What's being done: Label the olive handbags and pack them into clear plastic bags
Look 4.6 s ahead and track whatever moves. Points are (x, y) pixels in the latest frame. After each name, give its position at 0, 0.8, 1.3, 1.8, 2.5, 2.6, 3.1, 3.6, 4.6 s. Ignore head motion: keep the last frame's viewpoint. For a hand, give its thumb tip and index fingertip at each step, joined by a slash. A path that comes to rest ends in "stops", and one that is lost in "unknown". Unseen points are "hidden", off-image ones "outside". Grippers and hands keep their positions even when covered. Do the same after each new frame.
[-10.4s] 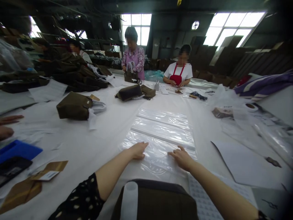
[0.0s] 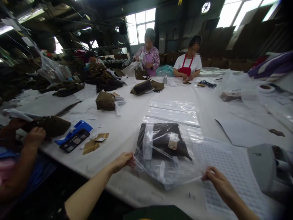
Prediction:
olive handbag with wrapped handles: (163, 142) (161, 135) stops
clear plastic bag: (165, 153) (159, 167) stops
sheet of sticker labels: (229, 174) (229, 174) (232, 175) (228, 177) (244, 181) (246, 182) (253, 183) (250, 183) (231, 170)
small sticker label: hidden hidden hidden hidden hidden hidden hidden (246, 159) (231, 152)
left hand: (136, 153)/(136, 161) (177, 115)/(177, 112) (209, 133)/(209, 132) (215, 149)/(210, 140) (234, 156)/(237, 150) (237, 158)/(241, 149) (242, 163)/(255, 150) (238, 163)/(253, 152) (228, 149)/(235, 144)

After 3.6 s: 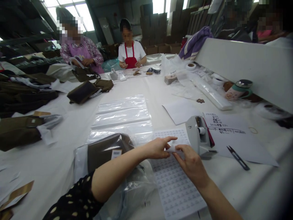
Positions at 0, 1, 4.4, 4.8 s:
olive handbag with wrapped handles: (105, 153) (105, 153) (65, 164) (110, 154)
clear plastic bag: (121, 180) (121, 180) (97, 131) (127, 155)
sheet of sticker labels: (178, 174) (152, 182) stops
small sticker label: (174, 149) (158, 152) hidden hidden
left hand: (168, 156)/(178, 139) (143, 161)/(148, 151) outside (43, 219)/outside
right hand: (176, 153)/(175, 150) (160, 155)/(163, 158) (118, 68)/(117, 78) (151, 170)/(154, 174)

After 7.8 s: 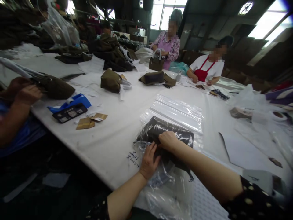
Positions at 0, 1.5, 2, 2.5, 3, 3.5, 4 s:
olive handbag with wrapped handles: (167, 139) (168, 141) (171, 143) (175, 146) (172, 148) (170, 146) (165, 157)
clear plastic bag: (166, 160) (166, 162) (168, 163) (169, 165) (167, 165) (166, 153) (161, 161)
left hand: (158, 156)/(157, 145) (153, 205)/(159, 192) unknown
right hand: (157, 145)/(160, 142) (192, 182)/(192, 173) unknown

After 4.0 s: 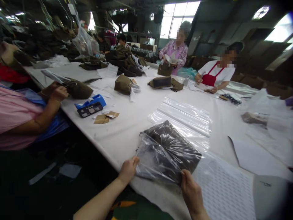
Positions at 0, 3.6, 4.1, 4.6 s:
clear plastic bag: (167, 155) (173, 158) (166, 152) (166, 155)
left hand: (138, 160)/(139, 165) (160, 160)/(164, 150) (161, 158)/(162, 145) (159, 164)/(157, 150)

